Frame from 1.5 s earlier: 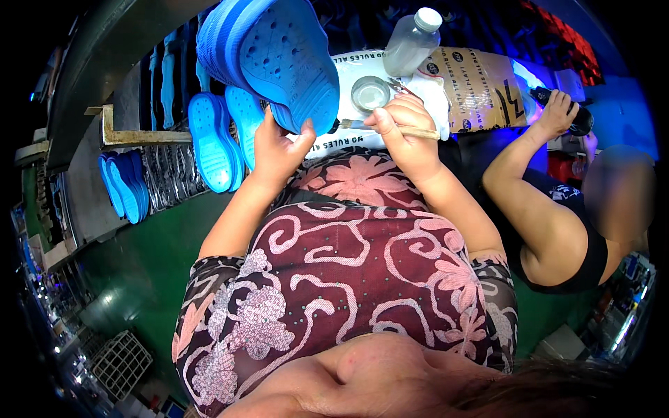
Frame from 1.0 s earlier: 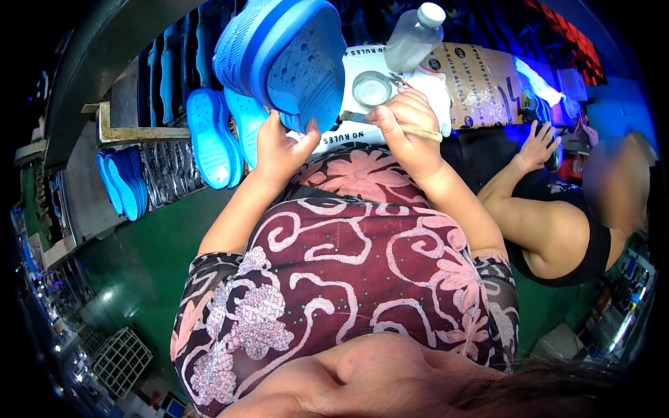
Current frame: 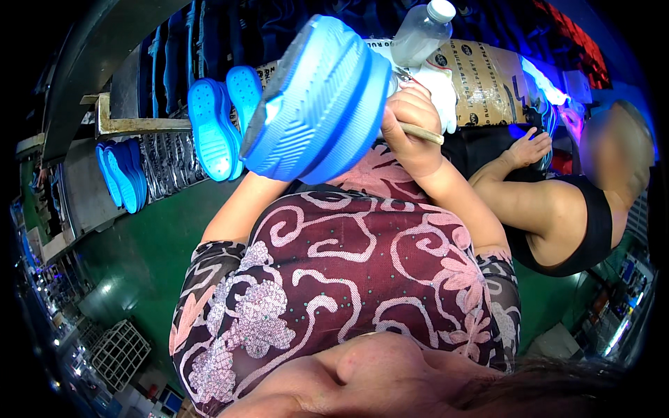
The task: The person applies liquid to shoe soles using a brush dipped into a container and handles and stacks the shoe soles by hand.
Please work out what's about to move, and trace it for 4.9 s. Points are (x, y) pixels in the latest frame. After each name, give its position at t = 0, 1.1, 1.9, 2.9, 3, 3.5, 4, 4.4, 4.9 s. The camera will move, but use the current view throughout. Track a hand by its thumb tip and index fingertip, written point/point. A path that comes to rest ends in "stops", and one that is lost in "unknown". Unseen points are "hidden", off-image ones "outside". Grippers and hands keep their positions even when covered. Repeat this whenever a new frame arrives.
wooden-handled brush: (410, 130) (472, 125) (440, 123) (420, 112) (419, 109) (416, 107) (417, 109) (417, 107) (427, 112)
stack of blue shoe soles: (319, 100) (298, 19) hidden hidden hidden hidden hidden hidden hidden
left hand: (322, 107)/(323, 86) (315, 101)/(308, 43) (265, 41)/(264, 28) (195, 149)/(175, 146) (197, 149)/(178, 148) (200, 144)/(180, 145) (204, 145)/(183, 147) (206, 145)/(185, 148) (202, 147)/(202, 153)
right hand: (379, 110)/(381, 118) (484, 112)/(459, 112) (444, 107)/(424, 113) (433, 100)/(414, 106) (432, 98)/(414, 105) (429, 96)/(412, 103) (429, 97)/(413, 106) (428, 95)/(412, 103) (437, 99)/(422, 107)

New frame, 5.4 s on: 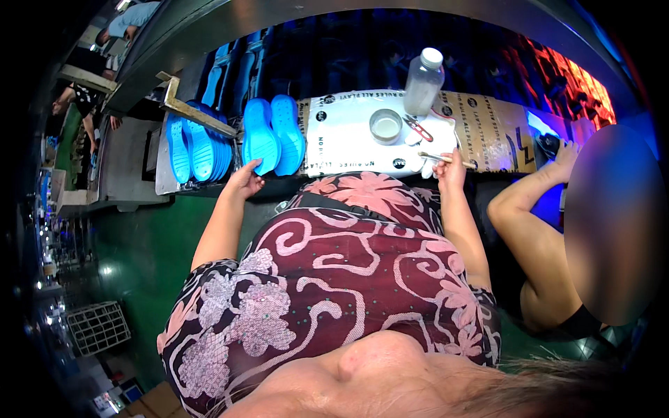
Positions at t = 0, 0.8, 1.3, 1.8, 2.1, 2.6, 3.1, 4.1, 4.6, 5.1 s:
wooden-handled brush: (447, 160) (454, 163) (419, 147) (401, 145) (393, 151) (394, 148) (392, 152) (413, 155) (442, 171) (434, 164)
stack of blue shoe soles: (260, 136) (257, 120) (310, 83) (318, 65) (326, 76) (328, 82) (325, 85) (299, 71) (478, 55) hidden
stack of blue shoe soles: (289, 135) (289, 135) (289, 135) (289, 135) (289, 135) (289, 135) (289, 135) (289, 135) (279, 133) (271, 131)
left hand: (261, 160)/(259, 164) (262, 146)/(263, 142) (315, 134)/(307, 121) (330, 121)/(322, 102) (333, 130)/(326, 110) (331, 130)/(324, 112) (331, 133)/(325, 114) (327, 122)/(321, 106) (433, 75)/(458, 62) (426, 27)/(435, 22)
right hand: (457, 148)/(443, 155) (465, 152)/(451, 158) (434, 129)/(416, 137) (399, 128)/(390, 137) (386, 137)/(385, 145) (382, 136)/(385, 142) (380, 140)/(381, 146) (410, 137)/(402, 147) (441, 153)/(425, 159) (439, 150)/(423, 155)

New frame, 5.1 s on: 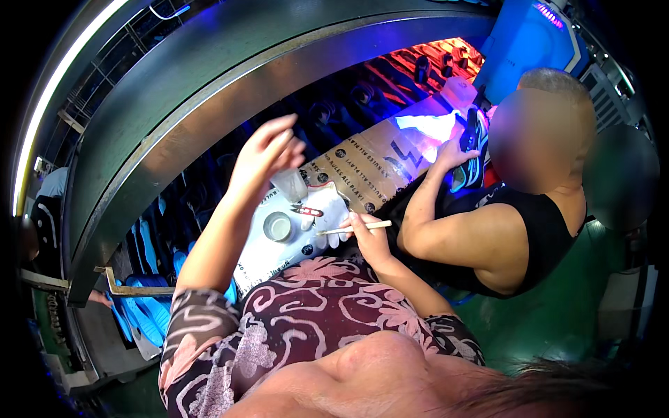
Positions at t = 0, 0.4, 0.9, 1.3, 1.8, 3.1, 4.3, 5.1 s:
wooden-handled brush: (354, 228) (334, 229) (331, 235) (329, 229) (292, 250) (298, 255) (306, 258) (305, 248)
stack of blue shoe soles: (217, 272) (215, 275) (216, 274) (197, 261) (206, 232) (224, 235) (246, 253) (218, 242)
left hand: (285, 136)/(290, 123) (211, 289)/(199, 274) (215, 293)/(204, 288) (226, 279)/(225, 270) (248, 264)/(239, 253) (259, 267)/(250, 257) (258, 264)/(253, 252) (254, 261)/(246, 250)
right hand: (351, 216)/(342, 227) (328, 217)/(320, 230) (325, 224)/(319, 236) (323, 215)/(318, 230) (278, 244)/(283, 251) (283, 253)/(288, 255) (278, 257)/(285, 257) (290, 242)/(295, 245)

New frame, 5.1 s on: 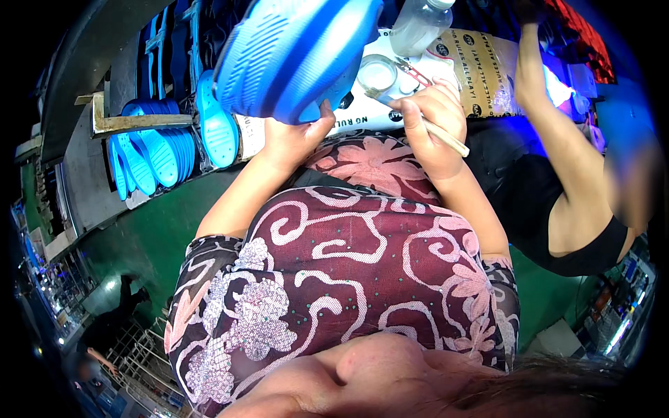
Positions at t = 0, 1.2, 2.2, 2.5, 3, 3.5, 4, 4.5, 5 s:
wooden-handled brush: (418, 121) (442, 123) (385, 77) (391, 76) (410, 75) (401, 105) (382, 111) (390, 107) (385, 116)
stack of blue shoe soles: (217, 123) hidden (253, 127) (251, 115) (216, 91) (261, 34) (268, 37) (274, 43) (267, 45)
left hand: (329, 102)/(326, 83) outside (237, 162)/(243, 154) (239, 141)/(249, 140) (244, 129)/(244, 122) (289, 89)/(272, 71) (296, 94)/(276, 71) (298, 97)/(280, 74) (301, 99)/(283, 78)
right hand: (404, 103)/(404, 109) (442, 106)/(429, 112) (373, 71)/(376, 73) (378, 69)/(378, 71) (402, 59)/(393, 68) (397, 81)/(384, 93) (368, 91)/(367, 102) (369, 90)/(372, 99) (365, 102)/(368, 109)

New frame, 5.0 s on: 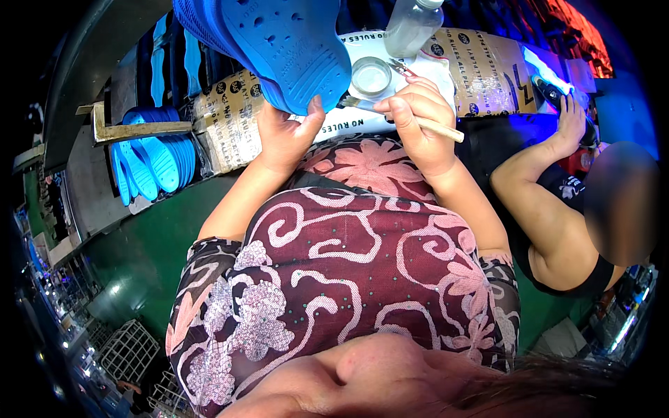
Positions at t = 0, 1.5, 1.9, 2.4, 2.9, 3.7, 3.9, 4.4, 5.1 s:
wooden-handled brush: (403, 117) (458, 129) (443, 119) (417, 103) (415, 92) (385, 94) (390, 101) (403, 110) (409, 102)
stack of blue shoe soles: (282, 48) outside hidden hidden hidden hidden hidden hidden hidden
stack of blue shoe soles: (165, 157) (165, 157) (165, 157) (165, 157) (142, 167) (149, 209) (161, 194) (168, 125) (76, 150)
stack of blue shoe soles: hidden hidden hidden hidden hidden (179, 179) (200, 164) (222, 114) (167, 133)
left hand: (320, 101)/(302, 80) (354, 53)/(388, 6) unknown
right hand: (386, 104)/(387, 111) (450, 105)/(434, 113) (449, 104)/(433, 108) (418, 88)/(400, 94) (425, 73)/(407, 85) (395, 70)/(377, 87) (399, 78)/(380, 92) (414, 89)/(394, 100) (419, 77)/(393, 92)

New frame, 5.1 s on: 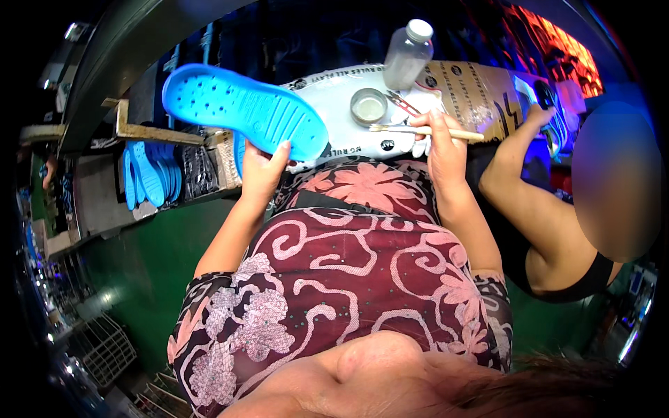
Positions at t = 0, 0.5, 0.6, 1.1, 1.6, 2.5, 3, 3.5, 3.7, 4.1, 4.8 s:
wooden-handled brush: (426, 131) (407, 151) (401, 151) (394, 150) (393, 154) (397, 156) (456, 161) (442, 157) (434, 150) (417, 145) (404, 140)
stack of blue shoe soles: (247, 110) (302, 75) (298, 76) (297, 82) (293, 85) (303, 104) (440, 63) hidden hidden hidden hidden
left hand: (290, 142)/(276, 127) (329, 127)/(311, 101) (328, 127)/(308, 102) (325, 133)/(313, 106) (324, 131)/(311, 105) (333, 128)/(336, 108) (383, 130)/(395, 64) unknown
right hand: (434, 113)/(415, 124) (392, 136)/(392, 144) (386, 140)/(388, 145) (381, 138)/(382, 145) (378, 145)/(381, 147) (381, 143)/(387, 149) (454, 144)/(443, 149) (445, 140)/(436, 148) (436, 135)/(427, 142) (412, 134)/(404, 138) (404, 120)/(393, 132)

